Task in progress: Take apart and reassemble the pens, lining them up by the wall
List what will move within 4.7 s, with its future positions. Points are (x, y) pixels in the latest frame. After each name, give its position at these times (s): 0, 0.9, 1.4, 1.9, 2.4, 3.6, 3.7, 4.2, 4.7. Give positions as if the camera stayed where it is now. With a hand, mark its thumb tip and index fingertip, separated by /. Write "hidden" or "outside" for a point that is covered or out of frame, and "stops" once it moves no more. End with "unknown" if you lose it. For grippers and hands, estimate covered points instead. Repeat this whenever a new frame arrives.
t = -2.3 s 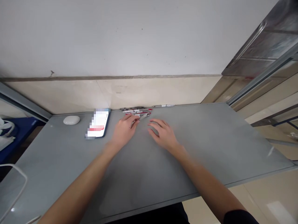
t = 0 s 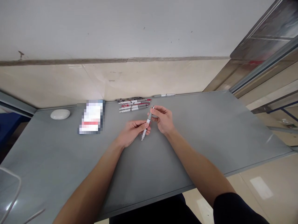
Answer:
pen with white barrel: (146, 129) (146, 123) (145, 126) (146, 129) (145, 125) (146, 122) (145, 122) (145, 123) (144, 124)
left hand: (149, 124)/(151, 128) (150, 122)/(150, 126) (148, 123)/(151, 125) (149, 125)/(153, 130) (149, 124)/(150, 126) (148, 123)/(148, 122) (148, 123)/(149, 126) stops

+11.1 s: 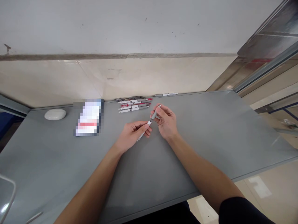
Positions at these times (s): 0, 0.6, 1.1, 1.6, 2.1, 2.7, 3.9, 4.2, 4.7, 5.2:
pen with white barrel: (145, 129) (143, 134) (142, 134) (141, 130) (141, 130) (140, 130) (145, 135) (148, 134) (143, 136) (135, 125)
grey pen grip section: (155, 113) (157, 110) (163, 96) (155, 103) (153, 104) (156, 104) stops
black ink refill: hidden (151, 120) (147, 117) (139, 114) (139, 114) (139, 114) (154, 122) (157, 123) (163, 116) (158, 120)
left hand: (150, 125)/(152, 129) (148, 126)/(151, 123) (145, 125)/(147, 123) (140, 122)/(143, 119) (141, 121)/(143, 119) (140, 122)/(143, 119) (150, 129)/(152, 127) (153, 129)/(155, 131) (147, 130)/(149, 132) (135, 120)/(137, 118)
right hand: (157, 108)/(157, 106) (159, 106)/(159, 102) (167, 90)/(167, 87) (155, 104)/(151, 104) (155, 105)/(151, 104) (156, 104)/(153, 103) (158, 118)/(156, 118) (159, 118)/(160, 118) (173, 105)/(172, 105) (163, 108)/(159, 107)

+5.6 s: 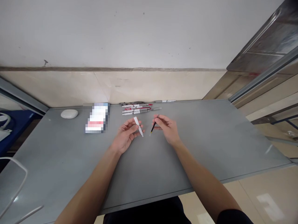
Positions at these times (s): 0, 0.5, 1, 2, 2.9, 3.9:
right hand: (157, 119)/(154, 117) (154, 121)/(156, 122) (154, 121)/(156, 122) (154, 120)/(151, 118) (153, 124)/(150, 122) (153, 120)/(152, 119)

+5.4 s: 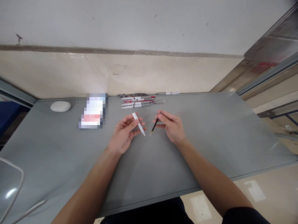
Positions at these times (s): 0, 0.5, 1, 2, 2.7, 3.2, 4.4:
pen with white barrel: (139, 124) (138, 124) (137, 123) (137, 123) (138, 123) (143, 126) (151, 121)
black ink refill: (155, 124) (155, 127) (157, 125) (157, 122) (157, 125) (157, 124) (161, 115)
left hand: (139, 120)/(138, 115) (138, 120)/(139, 115) (136, 119)/(135, 115) (135, 119)/(135, 114) (138, 121)/(137, 115) (145, 124)/(145, 117) (154, 123)/(155, 125)
right hand: (160, 115)/(157, 113) (159, 117)/(155, 115) (162, 114)/(160, 113) (163, 113)/(162, 112) (162, 115)/(160, 112) (161, 114)/(157, 112) (165, 112)/(165, 110)

